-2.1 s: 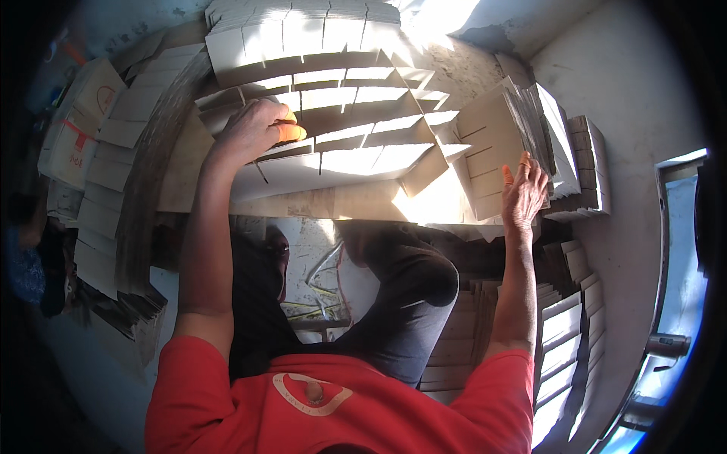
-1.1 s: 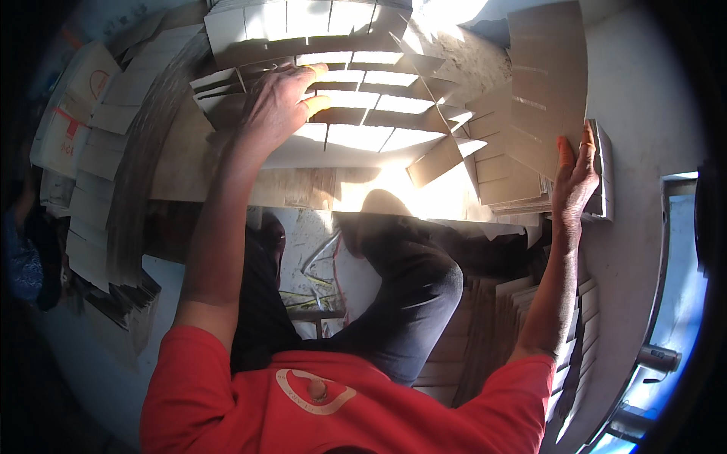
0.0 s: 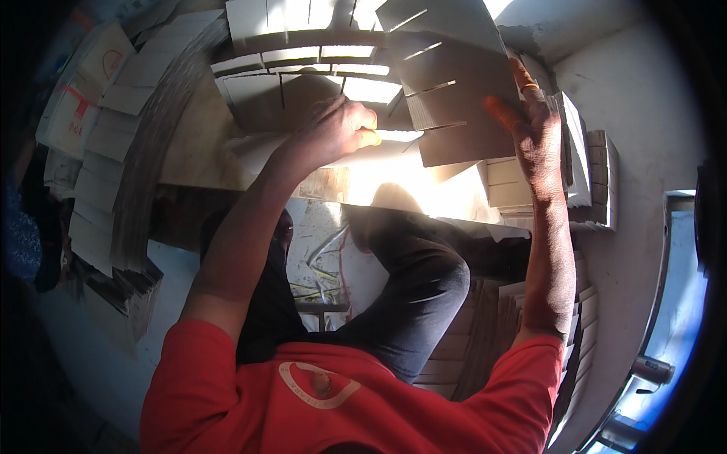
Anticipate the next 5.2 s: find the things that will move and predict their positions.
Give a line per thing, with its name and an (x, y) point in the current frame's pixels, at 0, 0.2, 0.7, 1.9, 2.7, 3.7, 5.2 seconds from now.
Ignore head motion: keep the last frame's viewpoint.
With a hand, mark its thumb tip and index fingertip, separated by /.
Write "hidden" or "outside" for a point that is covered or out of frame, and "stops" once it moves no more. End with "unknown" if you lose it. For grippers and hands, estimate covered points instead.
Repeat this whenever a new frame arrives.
cardboard partition grid: (324, 91) (329, 94) (325, 97) (328, 91) (339, 96) (351, 104) (322, 100)
short slotted cardboard divider: (452, 79) (450, 76) (454, 81) (416, 91) (418, 98) (407, 108) hidden
short slotted cardboard divider: (505, 182) (505, 182) (505, 182) (505, 182) (505, 182) (505, 182) (404, 78)
left hand: (369, 132)/(364, 127) (349, 97)/(361, 81) (342, 90)/(348, 87) (360, 96)/(360, 90) (325, 51)/(328, 44) (366, 138)/(365, 131) (336, 146)/(331, 140)
right hand: (489, 102)/(510, 59) (489, 101)/(511, 59) (494, 91)/(507, 52) (440, 118)/(438, 65) (437, 127)/(433, 64) (422, 155)/(419, 100) (462, 90)/(467, 46)

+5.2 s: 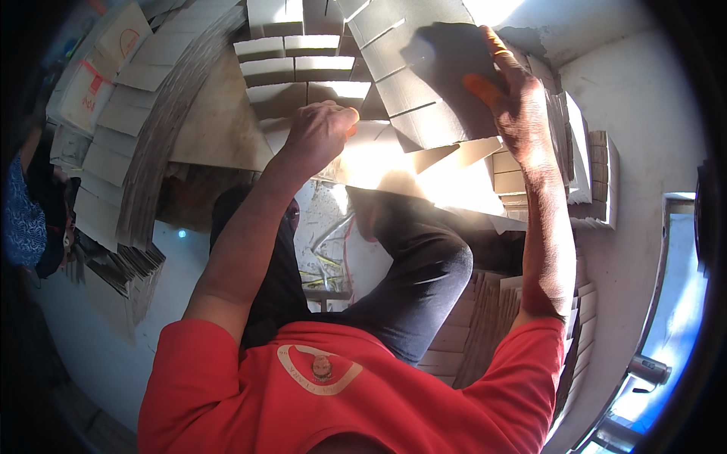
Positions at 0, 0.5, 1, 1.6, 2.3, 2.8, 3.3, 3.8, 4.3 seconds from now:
cardboard partition grid: (341, 85) (333, 83) (343, 89) (379, 88) (371, 89) (308, 84) (293, 85) (341, 90) (339, 82)
short slotted cardboard divider: hidden hidden (411, 94) (429, 99) (432, 99) hidden hidden hidden (402, 65)
short slotted cardboard divider: (420, 68) (402, 67) (370, 82) (380, 103) (378, 98) hidden hidden hidden (358, 63)
short slotted cardboard divider: (508, 176) (508, 176) (508, 176) (521, 141) (566, 99) (333, 47) (296, 56) (292, 68) (303, 90)
left hand: (352, 130)/(347, 124) (354, 125)/(348, 122) (356, 123)/(353, 118) (342, 124)/(343, 94) (323, 126)/(320, 94) (310, 125)/(311, 116) (312, 124)/(315, 116) (313, 121)/(315, 120) (320, 127)/(317, 116)
right hand: (474, 82)/(480, 42) (455, 74)/(455, 30) (402, 112)/(387, 71) (532, 156)/(549, 145) (571, 128)/(582, 131) (431, 73)/(432, 16) (382, 70)/(390, 22) (351, 105)/(337, 54) (360, 101)/(363, 72)

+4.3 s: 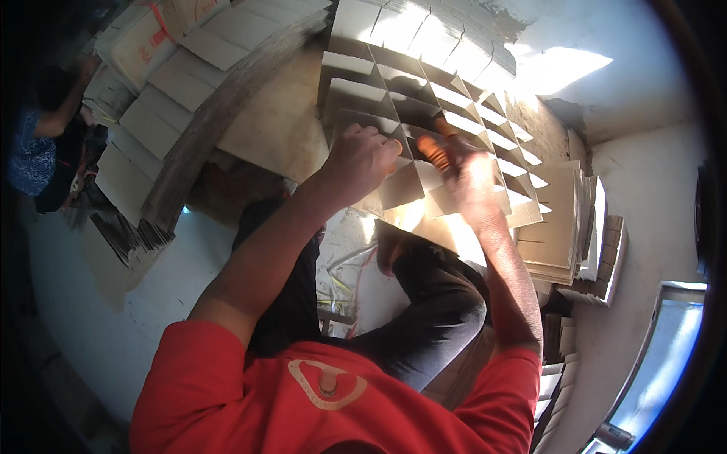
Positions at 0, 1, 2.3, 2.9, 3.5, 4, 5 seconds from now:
cardboard partition grid: (420, 127) (370, 156) hidden hidden hidden hidden hidden
short slotted cardboard divider: (548, 216) (548, 216) (548, 216) (548, 216) (548, 214) (582, 201) (541, 160)
left hand: (391, 166)/(391, 155) (400, 163)/(399, 161) (321, 320)/(319, 302) (333, 236)/(330, 206) (334, 231)/(330, 205) (332, 230)/(327, 205) (360, 161)/(358, 138)
right hand: (435, 151)/(444, 125) (449, 198)/(452, 188) (442, 285)/(452, 273) (540, 248)/(558, 239) (567, 239)/(574, 241) (587, 233)/(590, 237) (557, 196)/(564, 191)

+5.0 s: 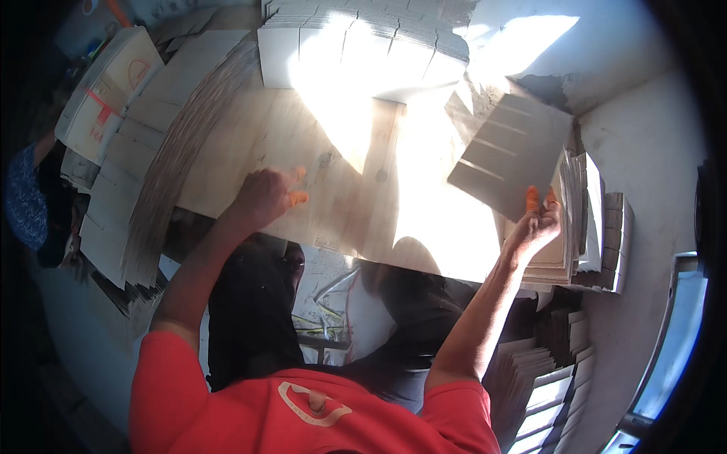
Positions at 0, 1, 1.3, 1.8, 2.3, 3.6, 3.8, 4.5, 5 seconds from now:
short slotted cardboard divider: (511, 153) (509, 102) (508, 97) (502, 97) (477, 95) (473, 87) (473, 91) (473, 94) (464, 96)
long slotted cardboard strip: (361, 62) (362, 66) (354, 81) (355, 94) (388, 118) (389, 149) (389, 150) (392, 152) (386, 155)
long slotted cardboard strip: hidden hidden (392, 51) (392, 51) (392, 51) (353, 72) (368, 75) (380, 97) (396, 113)
left hand: (304, 197)/(300, 172) (392, 43)/(397, 38) (389, 70)/(396, 70) (410, 95)/(404, 100) (434, 139)/(435, 135) (403, 69)/(411, 69) (413, 81)/(422, 80) (412, 97)/(420, 95) (430, 114)/(432, 113)
right hand: (535, 192)/(543, 183) (514, 148)/(536, 136) (512, 147)/(536, 133) (503, 148)/(532, 131) (474, 152)/(487, 138) (468, 152)/(497, 120) (469, 154)/(496, 121) (472, 155)/(498, 120) (465, 159)/(485, 125)

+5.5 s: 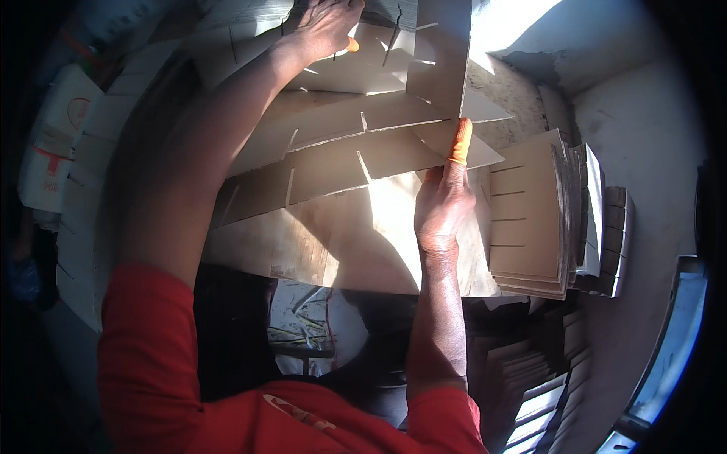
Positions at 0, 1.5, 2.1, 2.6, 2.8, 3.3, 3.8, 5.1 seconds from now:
short slotted cardboard divider: (437, 74) (443, 83) (443, 96) (438, 90) (432, 83) (430, 84) (426, 89) (442, 165)
long slotted cardboard strip: (341, 167) (346, 194) (340, 179) (343, 177) (337, 180) (342, 182) (336, 182) (330, 226)
long slotted cardboard strip: (335, 119) (342, 142) (340, 149) (342, 139) (334, 137) (339, 136) (331, 140) (333, 198)
long slotted cardboard strip: (312, 59) (307, 65) (332, 85) (342, 100) (333, 106) (338, 102) (331, 109) (331, 159)
long slotted cardboard strip: hidden hidden (287, 48) (287, 48) (311, 58) (318, 58) (317, 63) (333, 122)
left hand: (352, 37)/(354, 11) (343, 44)/(359, 40) (383, 73)/(389, 69) (374, 44)/(376, 40) (357, 14)/outside (344, 26)/(353, 20) (356, 38)/(355, 35) (346, 119)/(344, 87)
right hand: (438, 167)/(469, 122) (447, 172)/(477, 126) (435, 177)/(455, 125) (447, 178)/(468, 134) (442, 176)/(461, 135) (438, 171)/(459, 134) (441, 175)/(455, 133) (463, 227)/(461, 186)

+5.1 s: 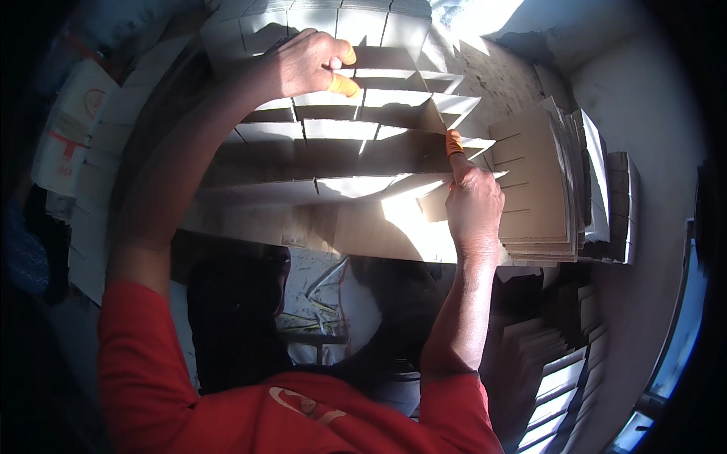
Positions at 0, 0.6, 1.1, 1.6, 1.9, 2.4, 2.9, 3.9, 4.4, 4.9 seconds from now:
short slotted cardboard divider: (435, 119) (437, 136) (448, 149) (441, 145) (434, 191) (443, 208) (443, 209) (445, 206) (446, 202) (448, 210)
long slotted cardboard strip: (335, 190) (335, 190) (355, 197) (335, 179) (321, 184) (311, 183) (307, 174) (304, 168) (308, 165) (311, 173)
long slotted cardboard strip: (335, 153) (335, 157) (350, 157) (336, 139) (326, 143) (340, 139) (337, 139) (334, 134) (337, 129) (340, 140)
long slotted cardboard strip: (332, 117) (337, 124) (343, 123) (333, 115) (322, 116) (301, 119) (332, 116) (289, 105) (290, 103) (288, 110)
long slotted cardboard strip: (332, 84) (340, 93) (342, 95) (328, 90) (315, 92) (294, 94) (291, 85) (282, 80) (281, 74) (279, 80)
long slotted cardboard strip: (358, 57) (338, 62) (341, 64) (323, 63) (308, 65) (285, 65) (281, 64) (274, 61) stops
short slotted cardboard divider: (530, 173) (530, 173) (523, 175) (574, 134) (502, 101) (435, 98) (435, 95) (428, 88) (422, 85) (429, 95)
left hand: (345, 88)/(342, 61) (301, 97)/(311, 83) (293, 189)/(299, 149) (298, 170)/(298, 148) (312, 162)/(304, 158) (324, 159)/(322, 151) (317, 123)/(316, 108) (318, 114)/(314, 96) (308, 108)/(312, 83) (308, 113)/(312, 97)
right hand: (464, 183)/(457, 143) (460, 179)/(449, 156) (549, 202)/(566, 190) (584, 180)/(598, 183) (561, 146)/(587, 100) (486, 142)/(512, 82) (490, 139)/(509, 76) (479, 131)/(495, 73) (474, 124)/(489, 66) (484, 131)/(493, 69)

